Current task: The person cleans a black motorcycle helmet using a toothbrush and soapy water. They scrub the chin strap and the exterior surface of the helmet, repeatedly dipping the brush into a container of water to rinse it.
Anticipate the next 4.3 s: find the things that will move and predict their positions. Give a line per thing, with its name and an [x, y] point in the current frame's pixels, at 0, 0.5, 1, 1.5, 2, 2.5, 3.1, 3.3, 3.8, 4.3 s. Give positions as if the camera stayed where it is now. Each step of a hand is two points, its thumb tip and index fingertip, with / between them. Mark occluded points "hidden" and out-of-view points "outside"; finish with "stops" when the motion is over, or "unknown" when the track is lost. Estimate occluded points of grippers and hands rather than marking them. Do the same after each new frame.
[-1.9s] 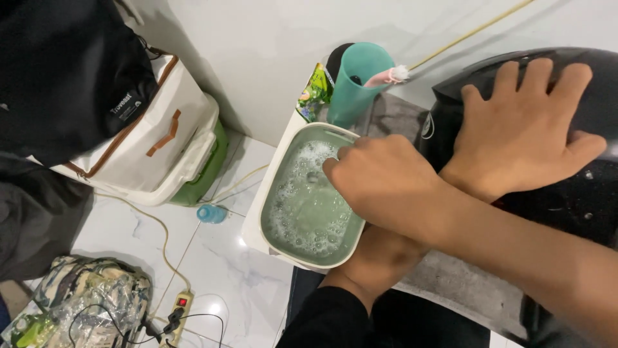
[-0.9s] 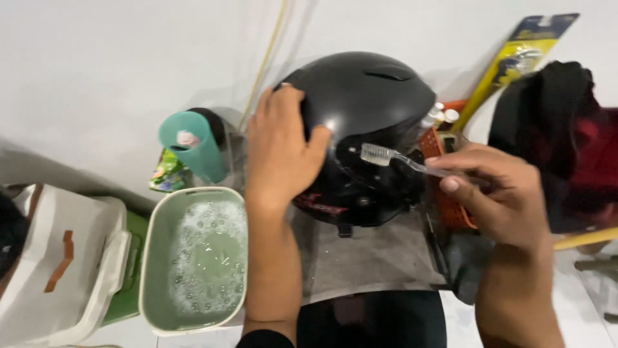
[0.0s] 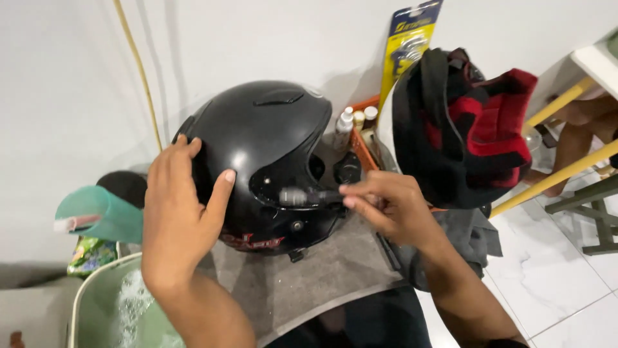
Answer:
clear plastic toothbrush: [333, 197] [332, 191] [328, 178] [324, 194] [330, 183] [329, 182] [320, 188] [321, 197] [327, 190] [327, 194]
left hand: [226, 173]/[198, 145] [229, 171]/[201, 144] [229, 171]/[201, 144] [228, 171]/[199, 145] [229, 171]/[200, 145] [228, 171]/[200, 145] [226, 175]/[202, 152] [225, 177]/[205, 155] stops
right hand: [347, 199]/[341, 189] [346, 191]/[343, 182] [339, 188]/[335, 181] [338, 196]/[335, 193] [343, 193]/[340, 189] [343, 190]/[341, 186] [335, 181]/[341, 185] [333, 187]/[341, 192] stops

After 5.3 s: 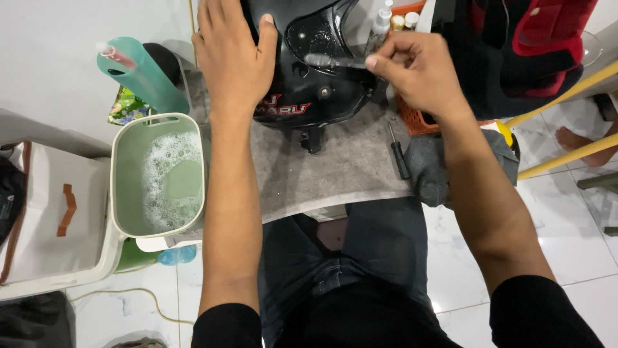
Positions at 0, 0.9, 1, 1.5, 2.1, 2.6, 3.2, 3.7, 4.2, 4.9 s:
clear plastic toothbrush: [359, 64] [357, 50] [353, 63] [351, 29] [339, 48] [343, 39] [352, 68] [364, 59] [369, 48] [366, 42]
left hand: [263, 19]/outside [263, 15]/outside [263, 14]/outside [257, 16]/outside [259, 7]/outside [259, 11]/outside [254, 14]/outside [250, 18]/outside stops
right hand: [368, 57]/[381, 70] [364, 54]/[381, 65] [364, 51]/[377, 59] [360, 28]/[365, 32] [351, 38]/[358, 49] [351, 48]/[361, 61] [360, 56]/[379, 69] [374, 53]/[385, 61] [377, 49]/[388, 54] [374, 36]/[386, 34]

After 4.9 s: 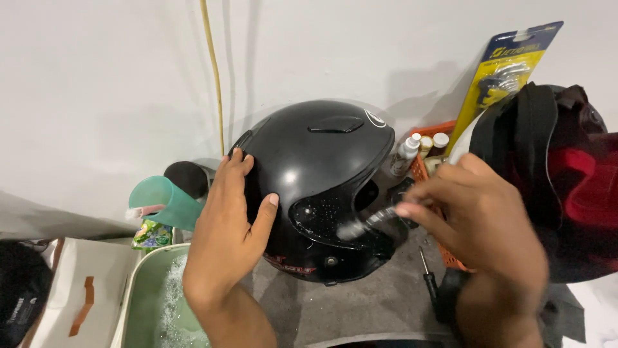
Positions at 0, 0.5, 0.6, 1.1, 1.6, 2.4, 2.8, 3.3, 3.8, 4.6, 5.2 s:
clear plastic toothbrush: [391, 213] [386, 218] [365, 210] [382, 221] [397, 227] [426, 215] [432, 194] [410, 171] [432, 158] [406, 170] [373, 182]
right hand: [399, 210]/[413, 205] [393, 218]/[409, 211] [373, 211]/[388, 203] [392, 219]/[411, 215] [408, 224]/[432, 228] [421, 216]/[445, 197] [439, 190]/[454, 174] [434, 151]/[442, 151] [466, 130]/[471, 137] [437, 145]/[440, 151] [400, 163]/[402, 164]

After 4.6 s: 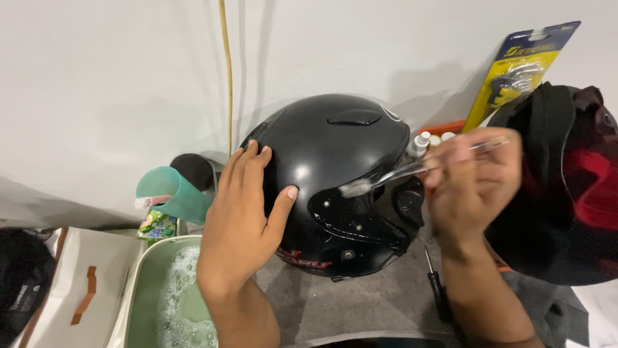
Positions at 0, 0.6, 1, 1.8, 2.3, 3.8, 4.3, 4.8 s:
clear plastic toothbrush: [423, 166] [389, 178] [392, 179] [411, 192] [388, 180] [401, 184] [422, 188] [416, 197]
right hand: [456, 142]/[458, 148] [417, 160]/[419, 161] [417, 166]/[417, 163] [413, 185]/[437, 173] [405, 170]/[424, 162] [412, 178]/[430, 174] [427, 171]/[445, 170] [415, 173]/[430, 169]

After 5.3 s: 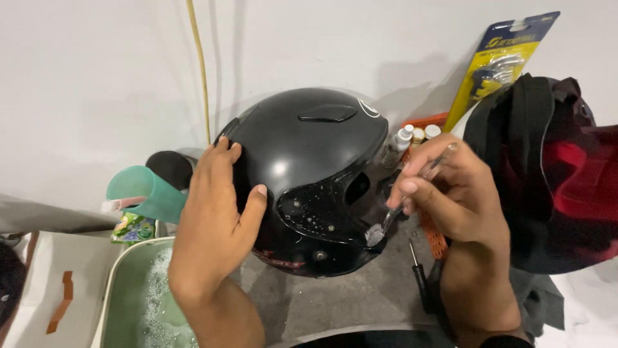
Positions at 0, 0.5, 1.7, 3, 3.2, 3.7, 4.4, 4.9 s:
clear plastic toothbrush: [408, 198] [416, 207] [318, 289] [201, 309] [197, 299] [379, 165] [391, 182] [401, 181]
left hand: [257, 186]/[238, 148] [255, 186]/[237, 149] [265, 181]/[245, 145] [299, 153]/[275, 117] [294, 160]/[270, 124] [274, 166]/[244, 138] [282, 165]/[259, 137] [286, 164]/[264, 133]
right hand: [406, 180]/[414, 171] [411, 200]/[421, 186] [359, 291]/[347, 272] [222, 308]/[226, 322] [222, 304]/[221, 306] [398, 186]/[391, 163] [411, 190]/[405, 177] [418, 192]/[412, 180]

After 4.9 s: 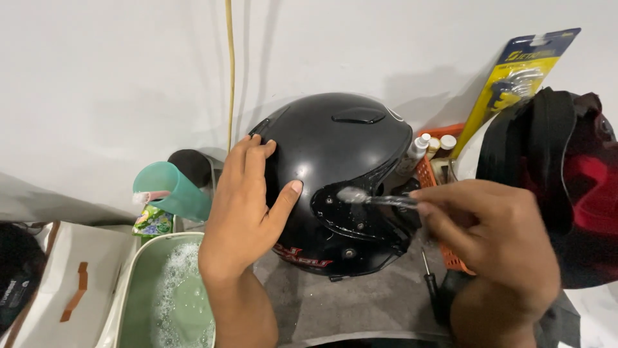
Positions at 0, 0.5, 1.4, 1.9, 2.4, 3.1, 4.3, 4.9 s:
clear plastic toothbrush: [406, 202] [421, 201] [414, 190] [402, 201] [393, 215] [386, 206] [390, 213] [402, 216]
right hand: [422, 214]/[417, 202] [434, 212]/[426, 205] [426, 202]/[424, 193] [412, 209]/[411, 201] [405, 211]/[402, 209] [400, 207]/[398, 202] [401, 211]/[406, 214] [414, 212]/[420, 216]

